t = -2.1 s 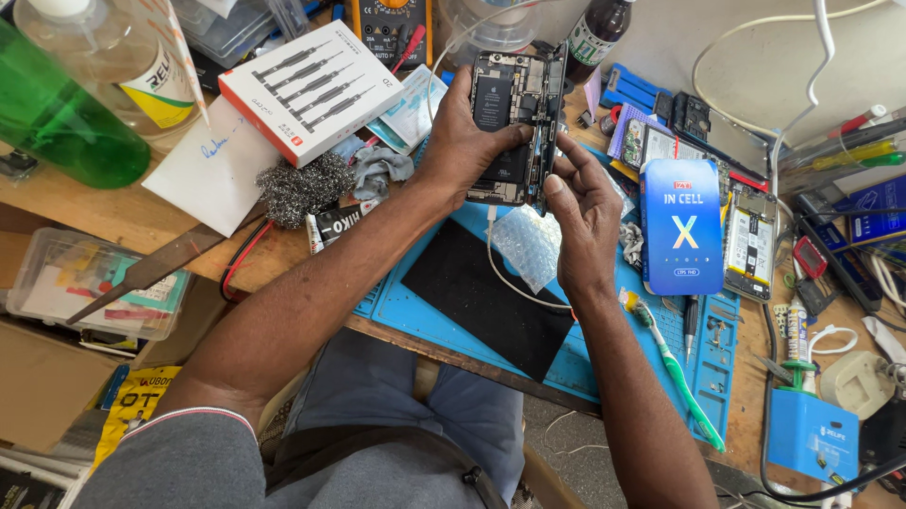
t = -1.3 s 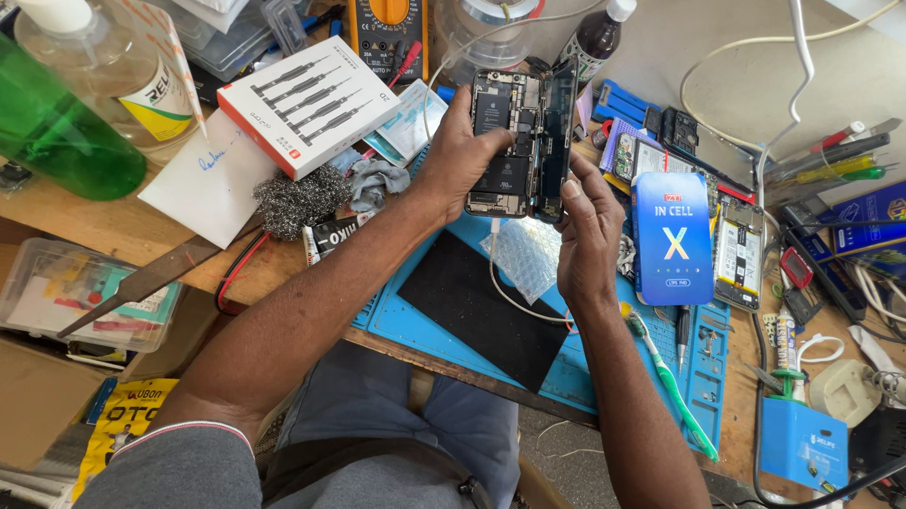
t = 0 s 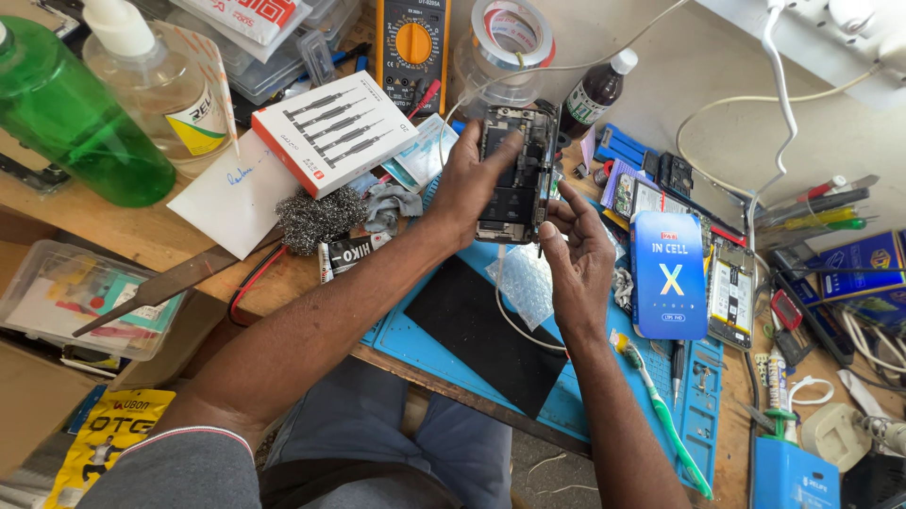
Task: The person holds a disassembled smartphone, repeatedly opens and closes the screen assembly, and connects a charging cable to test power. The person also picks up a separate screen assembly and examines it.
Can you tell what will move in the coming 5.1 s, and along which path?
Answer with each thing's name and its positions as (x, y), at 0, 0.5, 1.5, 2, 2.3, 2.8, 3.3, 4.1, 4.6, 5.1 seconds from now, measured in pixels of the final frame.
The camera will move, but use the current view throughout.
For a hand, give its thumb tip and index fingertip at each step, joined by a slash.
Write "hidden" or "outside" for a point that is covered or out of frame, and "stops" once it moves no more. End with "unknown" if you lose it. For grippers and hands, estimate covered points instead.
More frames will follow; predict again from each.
left hand: (515, 136)/(519, 125) (491, 137)/(529, 116) (446, 121)/(510, 98) (436, 103)/(516, 107) (415, 104)/(487, 85) (440, 126)/(512, 110) (462, 134)/(533, 121) (478, 108)/(548, 105) (511, 145)/(585, 141) (489, 136)/(557, 133)
right hand: (542, 227)/(563, 185) (518, 237)/(560, 188) (540, 241)/(520, 250) (515, 231)/(499, 256) (528, 219)/(522, 214) (541, 218)/(522, 232) (550, 215)/(530, 232) (565, 198)/(537, 218) (611, 248)/(594, 248) (623, 254)/(630, 233)

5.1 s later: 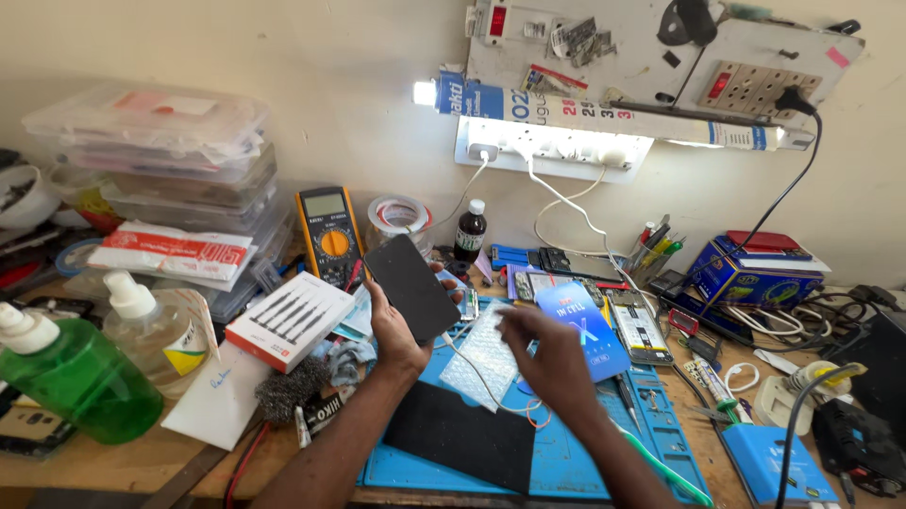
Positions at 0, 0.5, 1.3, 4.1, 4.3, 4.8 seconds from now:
left hand: (364, 279)/(418, 259) (440, 288)/(466, 276) (471, 387)/(509, 368) unknown
right hand: (500, 329)/(499, 310) (616, 496)/(617, 466) (672, 317)/(669, 295) unknown

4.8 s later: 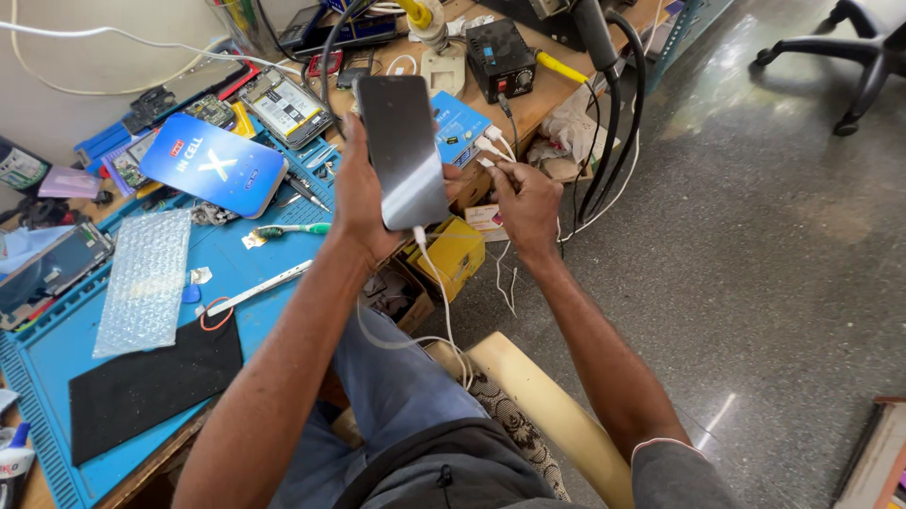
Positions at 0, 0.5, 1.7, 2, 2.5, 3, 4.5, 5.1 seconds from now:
left hand: (345, 115)/(425, 115) (371, 44)/(432, 74) (371, 41)/(431, 52) (373, 54)/(450, 61) (283, 194)/(342, 154) (212, 206)/(254, 157) (244, 178)/(304, 147) (275, 172)/(325, 140)
right hand: (493, 171)/(496, 163) (482, 149)/(486, 144) (487, 150)/(489, 133) (485, 150)/(489, 131) (452, 204)/(447, 182) (353, 251)/(337, 194) (370, 223)/(362, 189) (386, 214)/(380, 179)

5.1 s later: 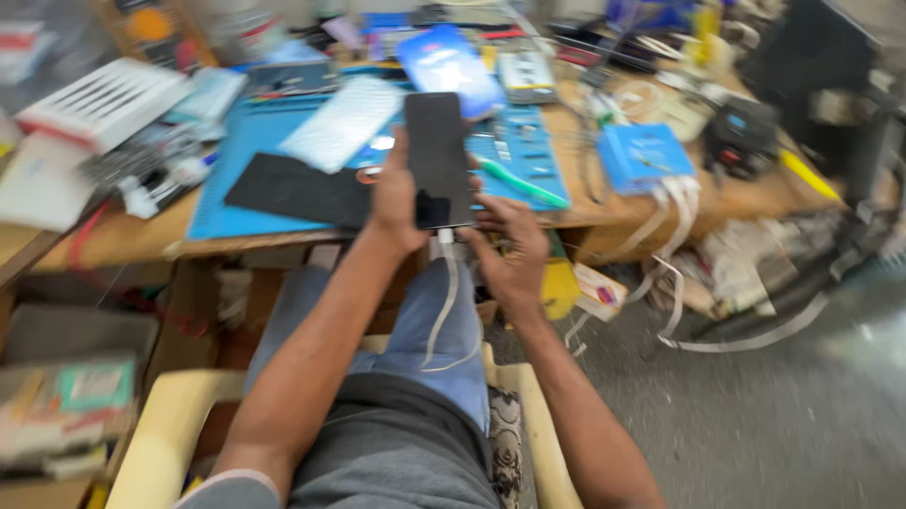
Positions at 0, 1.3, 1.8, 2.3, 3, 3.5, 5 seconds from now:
left hand: (394, 124)/(459, 127) (387, 149)/(454, 147) (388, 150)/(453, 146) (387, 152)/(454, 151) (386, 153)/(451, 152) (384, 151)/(450, 147) (400, 164)/(448, 164)
right hand: (462, 231)/(480, 194) (456, 245)/(475, 212) (457, 245)/(475, 212) (455, 247)/(475, 213) (454, 247)/(472, 214) (453, 246)/(475, 209) (483, 238)/(483, 203)

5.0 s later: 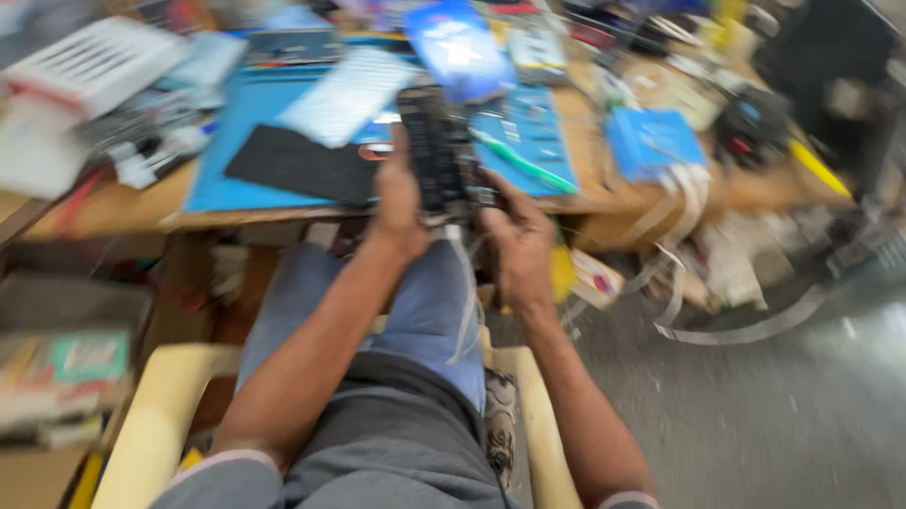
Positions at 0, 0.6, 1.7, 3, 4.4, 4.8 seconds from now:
left hand: (394, 124)/(449, 127) (397, 131)/(446, 126) (400, 142)/(454, 140) (384, 153)/(441, 145) (396, 159)/(452, 159) (396, 159)/(452, 160)
right hand: (486, 212)/(487, 173) (504, 211)/(497, 180) (522, 199)/(495, 195) (499, 218)/(500, 190) stops

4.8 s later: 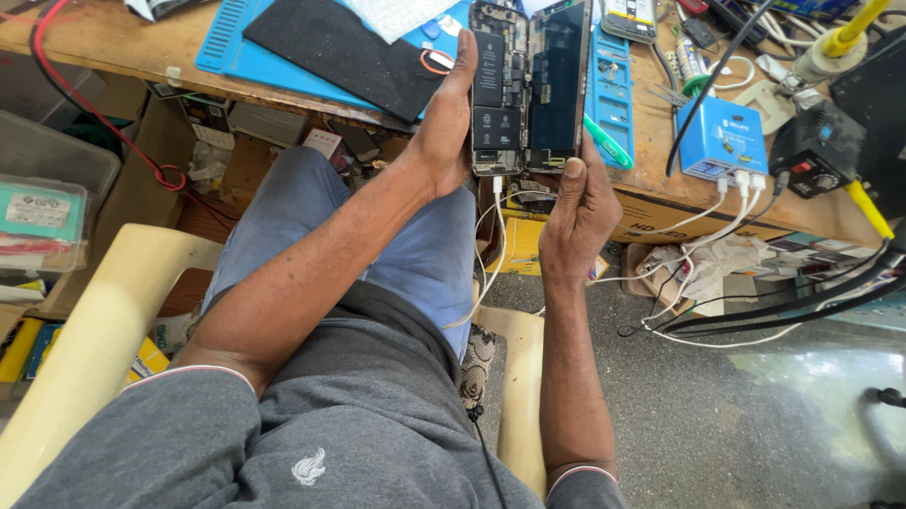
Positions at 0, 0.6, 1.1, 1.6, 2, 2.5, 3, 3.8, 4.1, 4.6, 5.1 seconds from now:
left hand: (465, 39)/(534, 64) (466, 36)/(528, 63) (477, 41)/(545, 65) (474, 53)/(547, 86) (464, 48)/(548, 75) (468, 42)/(547, 60) (496, 11)/(548, 40) (524, 25)/(582, 54) (514, 25)/(579, 49) (507, 26)/(577, 47) (506, 27)/(579, 50)
right hand: (574, 160)/(583, 126) (566, 160)/(575, 128) (562, 163)/(571, 124) (490, 176)/(524, 130) (483, 181)/(519, 132) (490, 186)/(526, 135) (547, 156)/(574, 122) (555, 163)/(583, 129) (544, 167)/(579, 126) stops

